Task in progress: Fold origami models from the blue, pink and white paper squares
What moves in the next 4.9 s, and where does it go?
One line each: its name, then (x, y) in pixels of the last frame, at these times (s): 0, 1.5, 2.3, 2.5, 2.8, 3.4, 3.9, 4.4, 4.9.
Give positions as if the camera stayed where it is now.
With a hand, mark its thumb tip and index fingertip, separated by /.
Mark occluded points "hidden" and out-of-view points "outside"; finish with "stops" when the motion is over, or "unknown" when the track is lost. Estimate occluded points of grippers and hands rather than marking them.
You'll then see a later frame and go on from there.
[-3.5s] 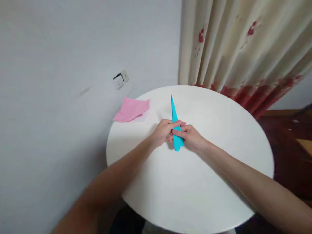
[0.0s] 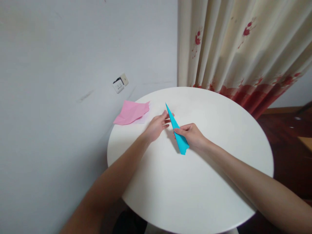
blue paper airplane: (178, 133) (174, 133) (179, 131) (180, 132) (183, 132) (180, 109) (183, 115) (181, 120) (181, 126)
left hand: (166, 111)/(173, 116) (170, 114)/(172, 117) (167, 115)/(168, 108) (170, 123)/(174, 119) (173, 130)/(178, 126) (174, 120)/(176, 122) (179, 122)/(183, 126) (181, 127)/(182, 125) (169, 120)/(170, 116)
right hand: (174, 129)/(175, 136) (173, 133)/(180, 140) (177, 130)/(184, 136) (181, 132)/(188, 137) (183, 130)/(189, 136) (186, 116)/(186, 121) (182, 120)/(182, 126) (182, 123)/(184, 129) (189, 124)/(189, 127)

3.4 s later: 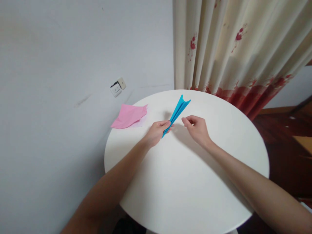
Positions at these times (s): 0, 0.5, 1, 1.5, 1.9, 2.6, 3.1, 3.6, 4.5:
blue paper airplane: (177, 112) (180, 117) (178, 122) (179, 129) (179, 127) (180, 121) (195, 110) (195, 110) (194, 103)
left hand: (172, 123)/(174, 125) (176, 124)/(181, 128) (179, 129)/(180, 127) (167, 123)/(168, 119) (164, 122)/(166, 117) (162, 120)/(164, 116) (163, 120)/(165, 115) (160, 118)/(162, 114) (165, 120)/(167, 116)
right hand: (184, 118)/(184, 124) (180, 123)/(180, 129) (180, 125)/(182, 132) (187, 126)/(187, 129) (182, 137)/(183, 139) (187, 134)/(187, 135) (200, 118)/(200, 119) (201, 127)/(203, 124) (199, 116)/(200, 117)

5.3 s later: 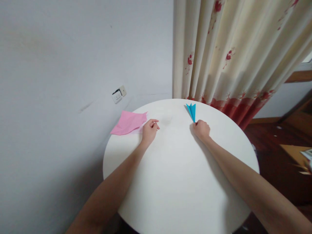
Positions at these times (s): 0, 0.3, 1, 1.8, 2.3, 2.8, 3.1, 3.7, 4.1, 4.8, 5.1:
pink paper square: (129, 122) (129, 122) (129, 122) (129, 122) (154, 115) (187, 137) (184, 140) (179, 138) (181, 141) (180, 140) (178, 138)
left hand: (157, 124)/(159, 122) (152, 124)/(154, 121) (167, 132)/(169, 132) (141, 125)/(140, 122) (158, 125)/(163, 120) (174, 131)/(178, 132) (179, 151)/(179, 133) (173, 146)/(172, 128) (174, 150)/(172, 131) (172, 147)/(172, 132) (170, 139)/(171, 136)
right hand: (196, 124)/(197, 126) (195, 125)/(197, 128) (194, 129)/(194, 131) (194, 129)/(194, 132) (198, 125)/(197, 128) (202, 119)/(197, 118) (189, 132)/(182, 129) (174, 146)/(176, 130) (180, 146)/(180, 129) (184, 141)/(183, 132) (186, 135)/(185, 135)

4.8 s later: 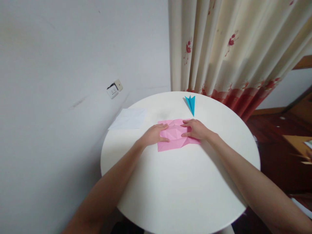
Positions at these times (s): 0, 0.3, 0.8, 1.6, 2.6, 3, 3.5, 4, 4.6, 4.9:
pink paper square: (177, 134) (175, 132) (174, 125) (173, 130) (171, 132) (172, 132) (173, 132) (172, 132) stops
left hand: (170, 141)/(169, 126) (167, 133)/(168, 130) (161, 118)/(161, 119) (174, 134)/(174, 126) (169, 132)/(167, 123) (170, 132)/(172, 124) (173, 134)/(171, 124) (172, 134)/(173, 125) (172, 133)/(172, 125) (171, 134)/(170, 124)
right hand: (182, 135)/(181, 125) (184, 129)/(183, 128) (187, 116)/(186, 118) (181, 125)/(186, 117) (173, 132)/(175, 122) (173, 132)/(175, 122) (179, 129)/(180, 121) (176, 130)/(174, 120) (173, 132)/(172, 123) (173, 132)/(173, 123)

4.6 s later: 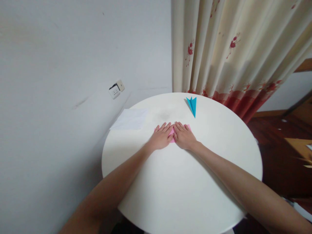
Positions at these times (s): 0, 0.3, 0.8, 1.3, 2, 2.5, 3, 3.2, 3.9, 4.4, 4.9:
left hand: (173, 134)/(174, 126) (173, 135)/(171, 125) (164, 140)/(161, 126) (175, 141)/(176, 130) (174, 134)/(174, 126) (172, 134)/(169, 124) unknown

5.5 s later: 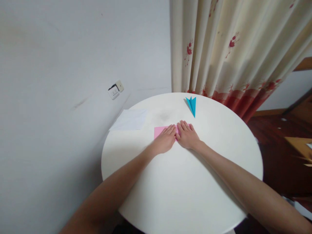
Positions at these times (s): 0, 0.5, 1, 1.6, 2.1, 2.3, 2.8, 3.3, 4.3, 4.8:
pink paper square: (174, 133) (173, 133) (174, 133) (176, 132) (175, 132) (175, 132) (172, 134) (171, 134) (166, 134) (167, 134)
left hand: (174, 137)/(177, 128) (173, 136)/(174, 127) (172, 134)/(171, 126) (174, 136)/(175, 128) (176, 139)/(174, 127) (177, 140)/(173, 126) (171, 133)/(172, 126) (175, 136)/(176, 127) (164, 131)/(164, 124) (170, 135)/(168, 125)
right hand: (176, 133)/(178, 123) (174, 134)/(174, 125) (178, 132)/(180, 123) (186, 128)/(186, 121) (183, 133)/(184, 115) (187, 132)/(183, 114) (179, 137)/(175, 135) (177, 139)/(176, 129) (171, 138)/(171, 129) (171, 137)/(171, 128)

